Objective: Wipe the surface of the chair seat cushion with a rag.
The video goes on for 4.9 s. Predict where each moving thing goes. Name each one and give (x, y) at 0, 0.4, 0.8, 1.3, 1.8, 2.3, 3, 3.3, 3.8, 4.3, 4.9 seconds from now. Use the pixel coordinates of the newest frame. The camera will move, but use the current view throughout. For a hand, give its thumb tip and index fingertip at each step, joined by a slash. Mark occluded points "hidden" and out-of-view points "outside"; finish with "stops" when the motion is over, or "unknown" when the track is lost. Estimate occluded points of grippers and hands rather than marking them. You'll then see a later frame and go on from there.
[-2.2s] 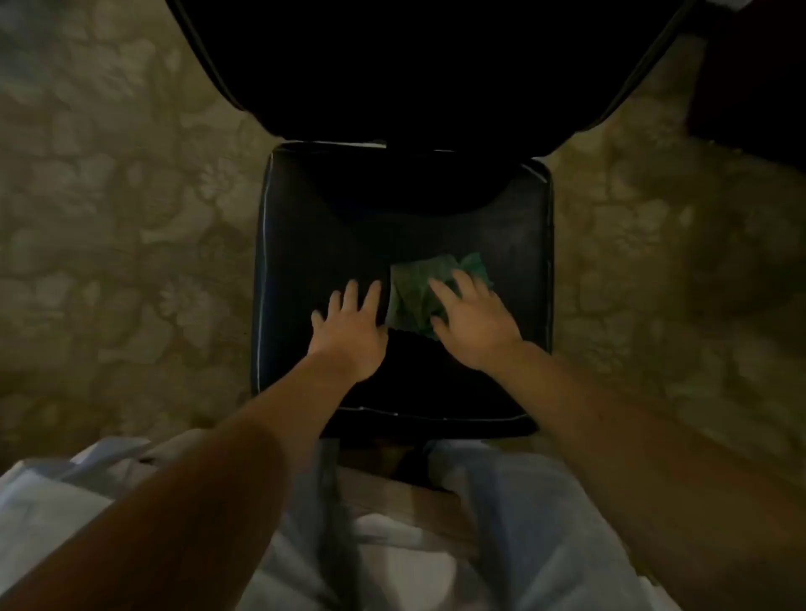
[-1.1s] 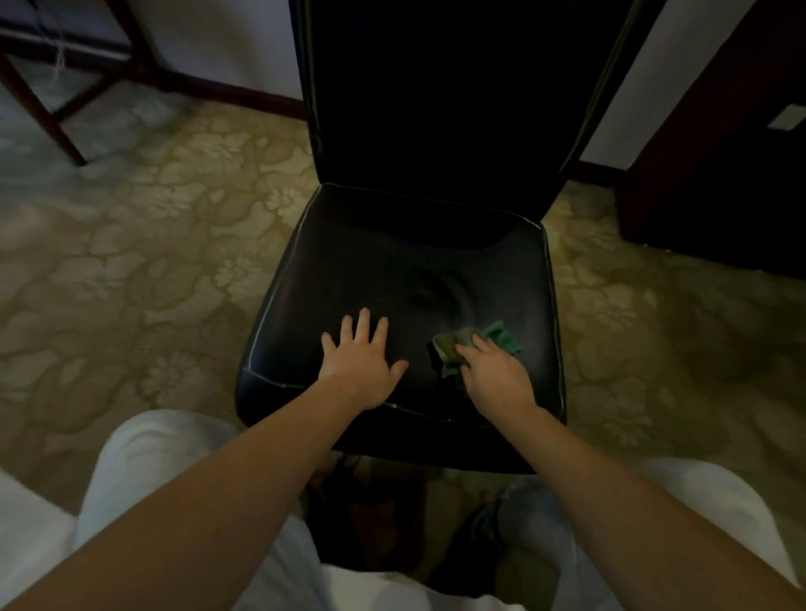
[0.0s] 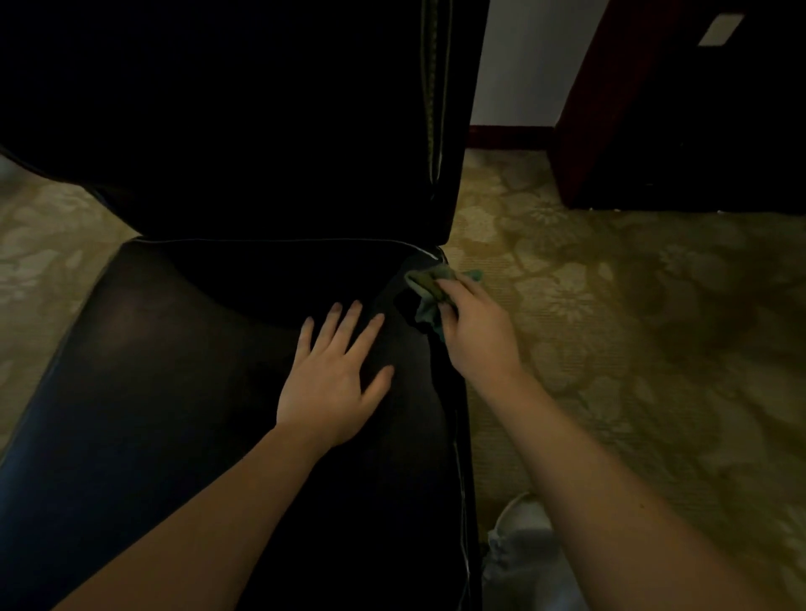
green cleaning rag: (438, 296) (429, 290) (427, 287) (431, 296) (433, 286) (427, 307) (424, 297) (424, 311) (426, 314) (429, 320) (429, 326)
right hand: (443, 302)/(437, 279) (422, 294)/(418, 272) (418, 297)/(428, 266) (413, 296)/(425, 287) (423, 305)/(430, 267) (412, 315)/(430, 277) (418, 299)/(431, 266) (417, 321)/(428, 280) (413, 328)/(427, 283) (419, 334)/(436, 288) (422, 336)/(440, 289)

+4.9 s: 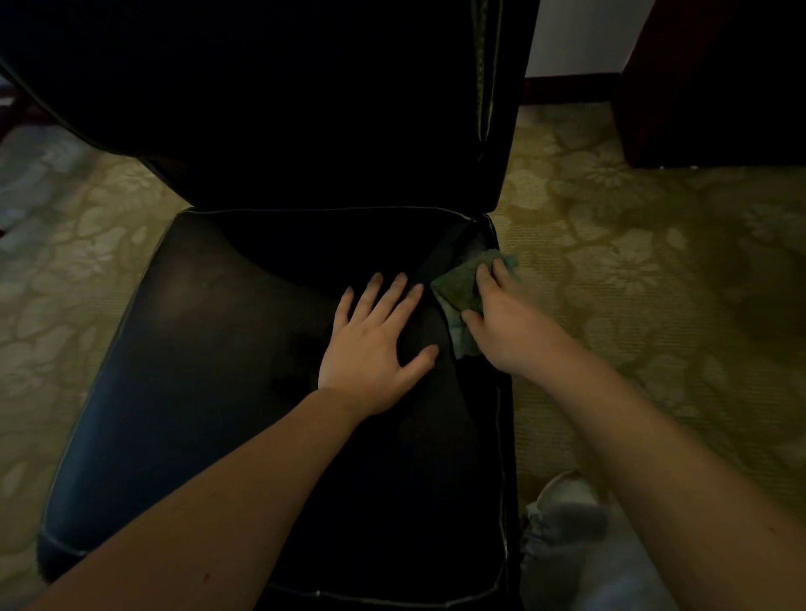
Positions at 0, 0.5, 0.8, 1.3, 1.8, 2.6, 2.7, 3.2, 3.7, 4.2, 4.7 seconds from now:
green cleaning rag: (472, 295) (477, 302) (473, 293) (473, 308) (478, 320) (478, 308) (478, 314) (471, 303) (468, 296) (465, 295) (461, 285)
left hand: (433, 343)/(418, 283) (438, 347)/(418, 282) (436, 368)/(414, 301) (438, 364)/(415, 301) (439, 363)/(414, 300) (441, 369)/(414, 299) (438, 382)/(408, 311) (435, 396)/(402, 324) stops
right hand: (465, 305)/(485, 255) (470, 312)/(490, 265) (460, 301)/(486, 251) (465, 317)/(486, 268) (471, 328)/(492, 279) (461, 332)/(479, 277) (459, 346)/(476, 288) (453, 328)/(471, 277) (453, 319)/(471, 270) (449, 319)/(466, 270) (448, 310)/(461, 263)

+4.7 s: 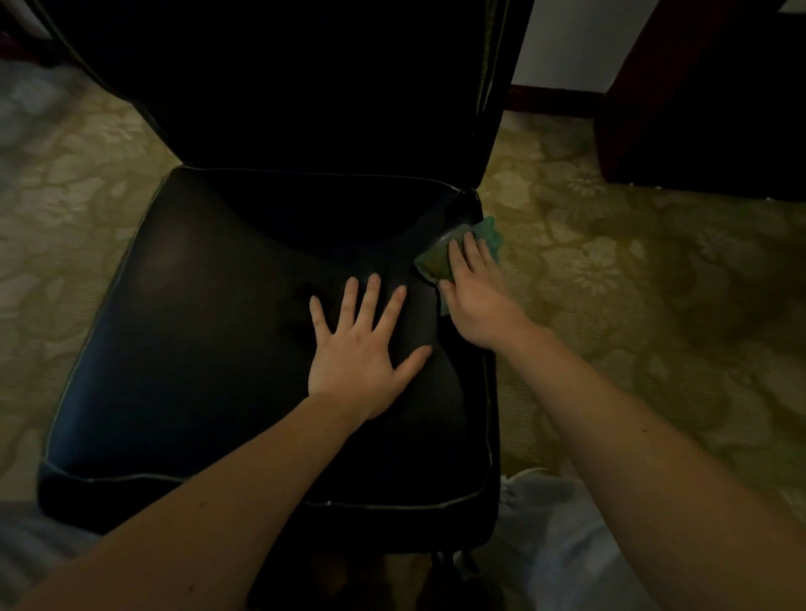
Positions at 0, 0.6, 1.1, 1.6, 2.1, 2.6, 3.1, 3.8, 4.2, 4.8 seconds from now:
green cleaning rag: (457, 256) (458, 259) (459, 271) (457, 260) (460, 265) (460, 273) (460, 286) (462, 308) (462, 321) (462, 325)
left hand: (427, 343)/(401, 282) (427, 342)/(401, 281) (427, 343)/(401, 282) (427, 341)/(399, 280) (429, 337)/(400, 278) (431, 337)/(401, 279) (431, 335)/(402, 277) (433, 335)/(404, 275) (410, 365)/(393, 299) (410, 374)/(386, 308)
right hand: (443, 276)/(458, 237) (447, 276)/(463, 237) (448, 287)/(464, 249) (446, 276)/(460, 239) (451, 280)/(465, 243) (452, 291)/(463, 252) (454, 301)/(468, 261) (456, 327)/(468, 283) (456, 339)/(471, 294) (455, 343)/(471, 298)

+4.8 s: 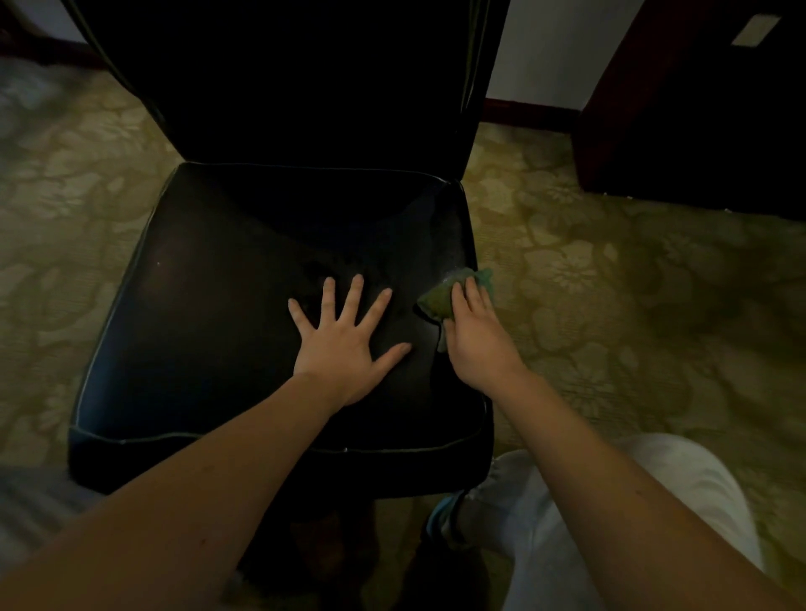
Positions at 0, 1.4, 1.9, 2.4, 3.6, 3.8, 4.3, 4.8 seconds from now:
green cleaning rag: (453, 301) (452, 313) (451, 308) (453, 300) (460, 307) (461, 302) (458, 311) (470, 323)
left hand: (408, 340)/(386, 285) (411, 338)/(387, 282) (414, 333)/(387, 278) (419, 332)/(390, 276) (424, 328)/(390, 273) (426, 326)/(390, 271) (426, 327)/(390, 273) (430, 319)/(391, 267)
right hand: (448, 316)/(461, 278) (434, 330)/(448, 284) (437, 319)/(451, 277) (439, 307)/(456, 268) (448, 313)/(469, 273) (449, 310)/(469, 270) (446, 321)/(461, 279) (460, 332)/(477, 287)

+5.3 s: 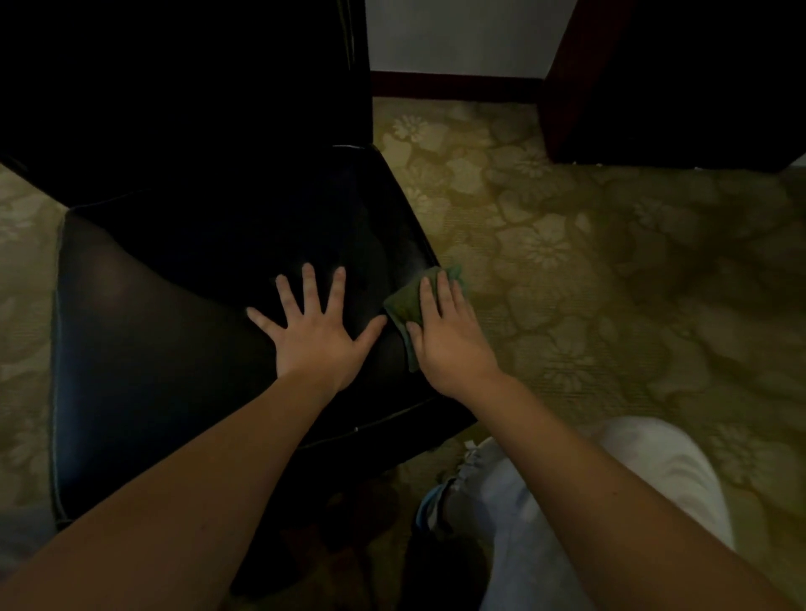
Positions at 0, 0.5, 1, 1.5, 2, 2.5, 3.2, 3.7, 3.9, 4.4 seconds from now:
green cleaning rag: (423, 307) (423, 300) (428, 302) (436, 306) (452, 316) (460, 331) (463, 340) (468, 345) (475, 339) (464, 337)
black leather swivel chair: (242, 249) (242, 250) (239, 248) (234, 252) (226, 256) (225, 264) (224, 260) (226, 260) (222, 262) (217, 264)
left hand: (380, 314)/(336, 265) (382, 307)/(336, 262) (384, 302)/(337, 259) (385, 297)/(336, 256) (386, 300)/(341, 256) (376, 359)/(350, 297) (379, 356)/(350, 295) (379, 356)/(350, 294) (380, 355)/(350, 293) (383, 350)/(352, 290)
right hand: (411, 318)/(430, 274) (410, 309)/(429, 266) (416, 307)/(434, 266) (421, 307)/(440, 267) (434, 319)/(454, 280) (440, 333)/(461, 291) (442, 342)/(465, 301) (444, 357)/(468, 315) (459, 345)/(479, 305) (442, 343)/(462, 304)

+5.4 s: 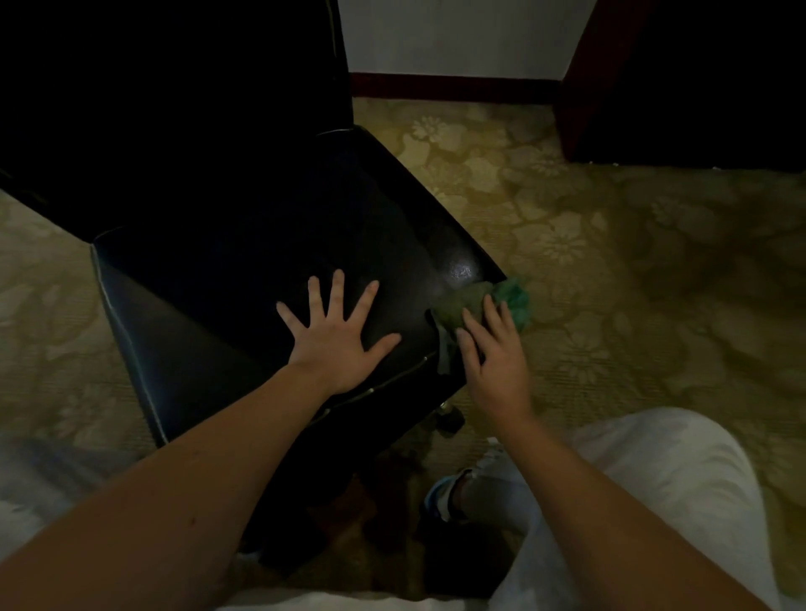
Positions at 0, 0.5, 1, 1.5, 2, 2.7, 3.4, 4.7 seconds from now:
green cleaning rag: (476, 317) (488, 307) (481, 306) (479, 305) (479, 302) (485, 299) (479, 301) (459, 299)
left hand: (398, 332)/(373, 277) (399, 330)/(373, 277) (401, 328)/(373, 275) (401, 327)/(373, 274) (405, 323)/(376, 273) (405, 323)/(376, 272) (406, 322)/(375, 271) (366, 345)/(375, 300)
right hand: (461, 331)/(463, 312) (470, 326)/(478, 299) (463, 320)/(480, 294) (457, 330)/(463, 312) (460, 330)/(466, 308) (469, 327)/(474, 307) (460, 332)/(466, 313) (443, 328)/(449, 309)

